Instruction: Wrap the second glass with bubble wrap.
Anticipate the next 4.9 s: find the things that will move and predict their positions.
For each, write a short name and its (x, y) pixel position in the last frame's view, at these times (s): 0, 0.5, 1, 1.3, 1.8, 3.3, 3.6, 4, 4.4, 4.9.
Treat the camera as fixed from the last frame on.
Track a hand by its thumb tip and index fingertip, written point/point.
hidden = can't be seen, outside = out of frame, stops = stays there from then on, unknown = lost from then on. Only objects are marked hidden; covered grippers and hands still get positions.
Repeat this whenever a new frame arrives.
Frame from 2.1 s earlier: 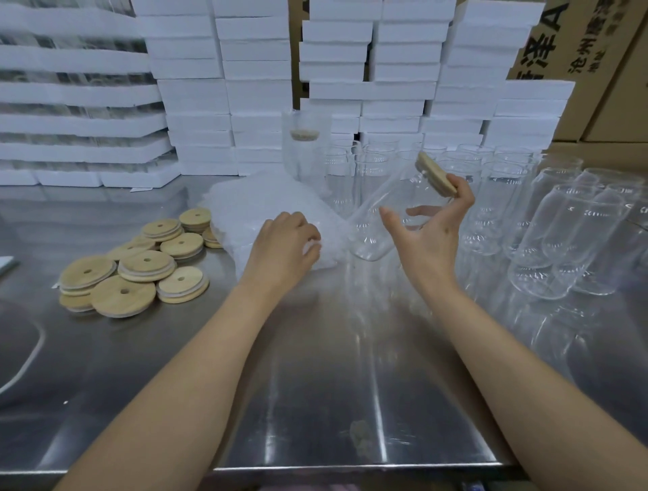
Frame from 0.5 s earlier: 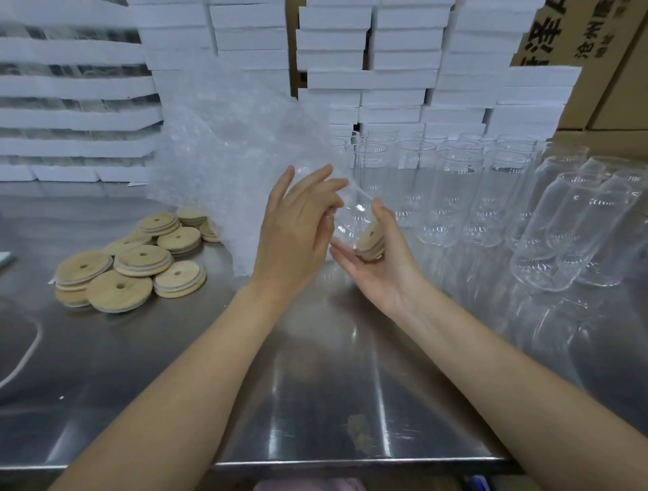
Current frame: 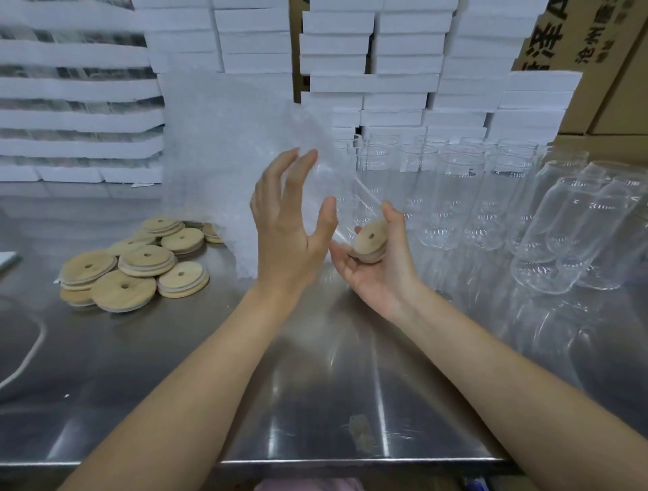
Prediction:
clear glass with wooden lid: (342, 213) (322, 221) (350, 207) (320, 222) (324, 218) (345, 220) (312, 200) (335, 211) (346, 227) (344, 233)
bubble wrap bag: (248, 162) (259, 139) (349, 167) (310, 182) (306, 195) (348, 206) (307, 180) (338, 192) (350, 212) (346, 217)
left hand: (331, 192)/(315, 156) (328, 189)/(265, 156) (380, 239)/(356, 213) (317, 169)/(281, 170) (305, 179)/(322, 189) (363, 233)/(348, 195) (336, 206)/(295, 170) (356, 231)/(321, 177) (278, 167)/(289, 175) (272, 198)/(293, 198)
right hand: (379, 202)/(352, 226) (358, 209)/(346, 222) (380, 212)/(334, 216) (362, 215)/(316, 239) (374, 206)/(360, 207) (368, 191)/(354, 185) (363, 216)/(335, 239) (367, 250)/(369, 261) (392, 221)/(383, 239) (406, 200)/(370, 203)

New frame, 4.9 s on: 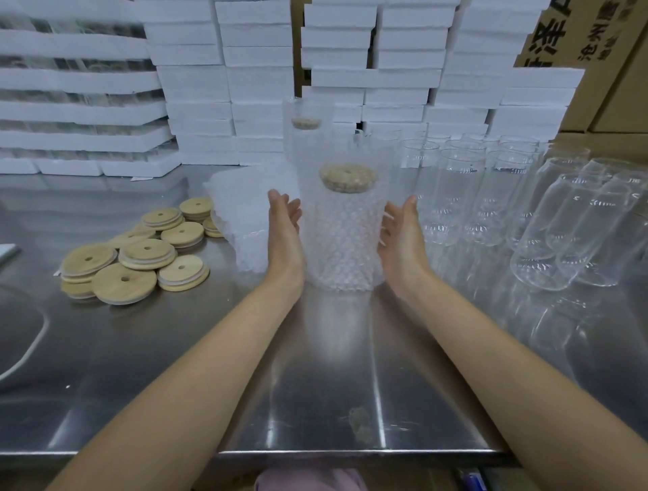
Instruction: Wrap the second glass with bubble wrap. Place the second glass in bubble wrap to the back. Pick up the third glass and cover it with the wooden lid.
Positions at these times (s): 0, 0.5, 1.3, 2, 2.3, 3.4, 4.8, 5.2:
clear glass with wooden lid: (344, 228) (322, 194) (258, 147) (276, 144) (272, 147) stops
bubble wrap bag: (346, 213) (322, 178) (257, 133) (275, 136) (268, 136) stops
clear glass: (374, 174) (374, 174) (374, 174) (374, 174) (374, 174) (374, 174) (336, 227) (339, 225)
round wooden lid: (182, 271) (182, 271) (182, 271) (182, 271) (182, 271) (182, 271) (185, 269) (206, 253)
left hand: (273, 192)/(294, 192) (342, 174)/(307, 140) (274, 129)/(225, 98) (267, 115)/(241, 103) (307, 215)/(313, 204) (368, 201)/(345, 169) (234, 259)/(226, 247) (234, 261)/(230, 252)
right hand: (407, 196)/(371, 199) (385, 195)/(365, 182) (283, 259)/(274, 222) (293, 231)/(291, 199) (324, 229)/(313, 230) (388, 209)/(390, 190) (347, 212)/(338, 205) (346, 212)/(346, 206)

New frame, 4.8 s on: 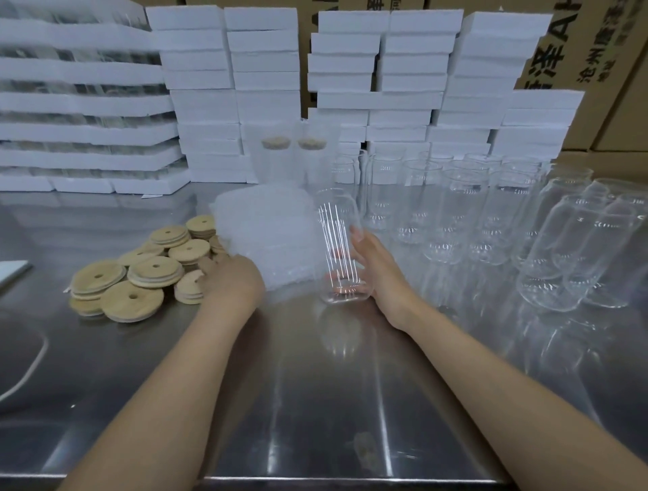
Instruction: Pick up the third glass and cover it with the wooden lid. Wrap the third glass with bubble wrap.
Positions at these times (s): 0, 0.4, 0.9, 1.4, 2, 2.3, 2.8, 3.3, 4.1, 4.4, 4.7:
clear glass: (341, 246) (344, 244) (351, 235) (330, 254) (341, 250) (355, 238) (366, 234) (367, 235) (394, 224) (403, 216) (403, 217)
round wooden lid: (192, 286) (213, 271) (219, 199) (313, 195) (333, 191) (358, 188) (372, 186) (372, 186) (417, 179) (443, 169) (443, 170)
bubble wrap bag: (268, 233) (268, 233) (268, 233) (268, 233) (268, 233) (268, 233) (268, 233) (279, 224) stops
left hand: (240, 277)/(233, 265) (240, 279)/(236, 270) (226, 181)/(201, 180) (310, 190)/(319, 181) (319, 177)/(348, 184) (328, 203)/(329, 174) (272, 217)/(276, 220) (299, 231)/(284, 222) (320, 237)/(303, 240) (315, 228)/(310, 238) (320, 226)/(321, 219)
right hand: (353, 232)/(343, 224) (351, 231)/(351, 225) (349, 239)/(368, 205) (327, 264)/(339, 212) (330, 260)/(350, 210) (342, 251)/(377, 204) (357, 245)/(387, 202) (356, 240)/(398, 193) (387, 210)/(436, 171) (408, 197)/(463, 164) (410, 196)/(463, 166)

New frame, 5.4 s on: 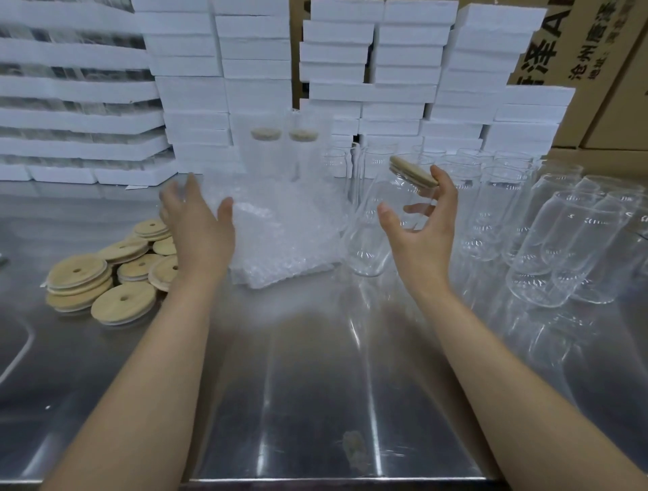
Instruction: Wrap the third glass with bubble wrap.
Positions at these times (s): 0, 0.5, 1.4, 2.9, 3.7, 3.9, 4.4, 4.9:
clear glass: (385, 221) (386, 221) (388, 221) (371, 206) (354, 218) (357, 222) (371, 219) (367, 231)
round wooden lid: (414, 172) (413, 172) (420, 171) (416, 185) (369, 217) (373, 219) (385, 217) (381, 217)
bubble wrap bag: (271, 225) (269, 227) (263, 229) (254, 239) (263, 236) (266, 236) (263, 239) (260, 242)
left hand: (226, 196)/(197, 181) (270, 202)/(270, 196) (303, 240)/(302, 224) (308, 215)/(314, 234) (320, 209)/(324, 213) (329, 219)/(336, 222) (309, 234)/(307, 223) (351, 257)/(348, 238)
right hand: (382, 203)/(432, 165) (380, 204)/(432, 166) (390, 198)/(438, 167) (406, 187)/(407, 200) (380, 199)/(353, 217) (385, 199)/(354, 211) (400, 195)/(363, 206) (394, 199)/(354, 210)

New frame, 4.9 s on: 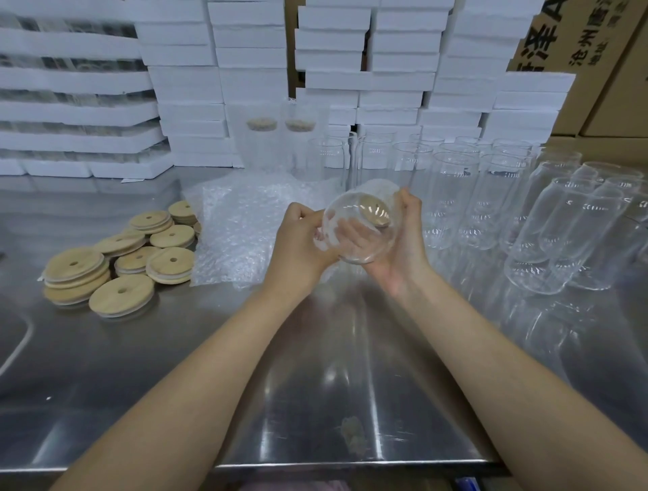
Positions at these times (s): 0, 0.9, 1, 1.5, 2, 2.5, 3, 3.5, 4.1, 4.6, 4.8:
clear glass: (364, 221) (364, 221) (363, 222) (361, 223) (378, 211) (384, 208) (386, 194) (375, 201) (359, 208) (352, 227) (350, 226)
round wooden lid: (379, 206) (390, 203) (387, 202) (389, 205) (427, 193) (434, 220) (407, 223) (404, 226) (389, 221) (391, 215) (389, 212)
bubble wrap bag: (255, 229) (254, 231) (255, 231) (255, 224) (257, 221) (258, 227) (261, 231) (260, 229) (251, 218) (221, 180) (255, 176)
left hand: (349, 246)/(346, 227) (333, 233)/(332, 206) (330, 236)/(330, 207) (336, 243)/(322, 200) (321, 233)/(334, 194) (334, 217)/(320, 203) (302, 234)/(309, 227) (325, 209)/(288, 198) (234, 207)/(188, 161) (152, 145)/(149, 153) (253, 171)/(252, 178)
right hand: (392, 187)/(351, 199) (398, 188)/(363, 208) (397, 190)/(362, 210) (394, 190)/(365, 205) (388, 184)/(423, 202) (408, 191)/(416, 223) (423, 190)/(400, 207) (414, 192)/(397, 211) (394, 194)/(374, 209) (377, 199)/(378, 221) (376, 199)/(376, 221)

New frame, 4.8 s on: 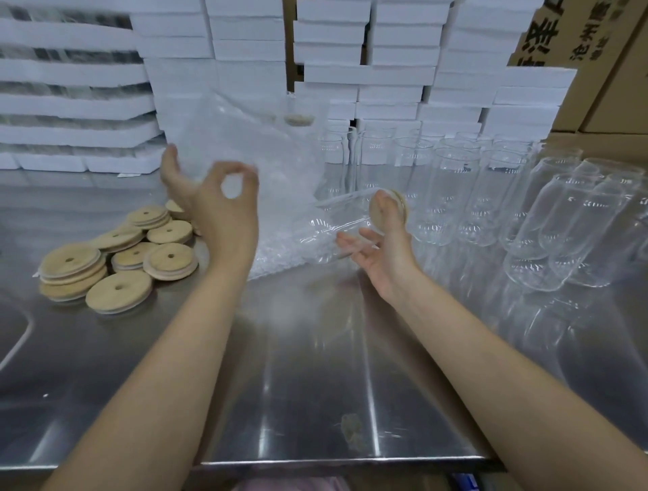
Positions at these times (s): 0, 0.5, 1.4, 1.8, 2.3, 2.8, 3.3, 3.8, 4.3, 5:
clear glass: (349, 223) (349, 230) (363, 205) (371, 208) (356, 205) (350, 203) (296, 224) (251, 176) (300, 206) (303, 195)
round wooden lid: (389, 209) (377, 185) (418, 208) (421, 213) (399, 215) (389, 211) (331, 182) (237, 135) (298, 152) (281, 139)
bubble wrap bag: (253, 172) (255, 207) (249, 211) (256, 211) (254, 202) (236, 185) (236, 216) (248, 176) (283, 198) (297, 176)
left hand: (250, 167)/(249, 173) (293, 209)/(295, 201) (330, 229)/(314, 183) (310, 215)/(309, 171) (321, 226)/(342, 182) (312, 236)/(334, 168) (330, 210)/(350, 174) (190, 111)/(197, 135) (167, 92)/(216, 92) (309, 174)/(303, 173)
right hand: (375, 195)/(375, 217) (372, 184)/(362, 198) (390, 186)/(402, 211) (388, 188)/(414, 202) (383, 196)/(384, 199) (372, 190)/(371, 197) (334, 211)/(317, 211) (315, 211)/(330, 168) (287, 239)/(321, 174) (347, 209)/(328, 231)

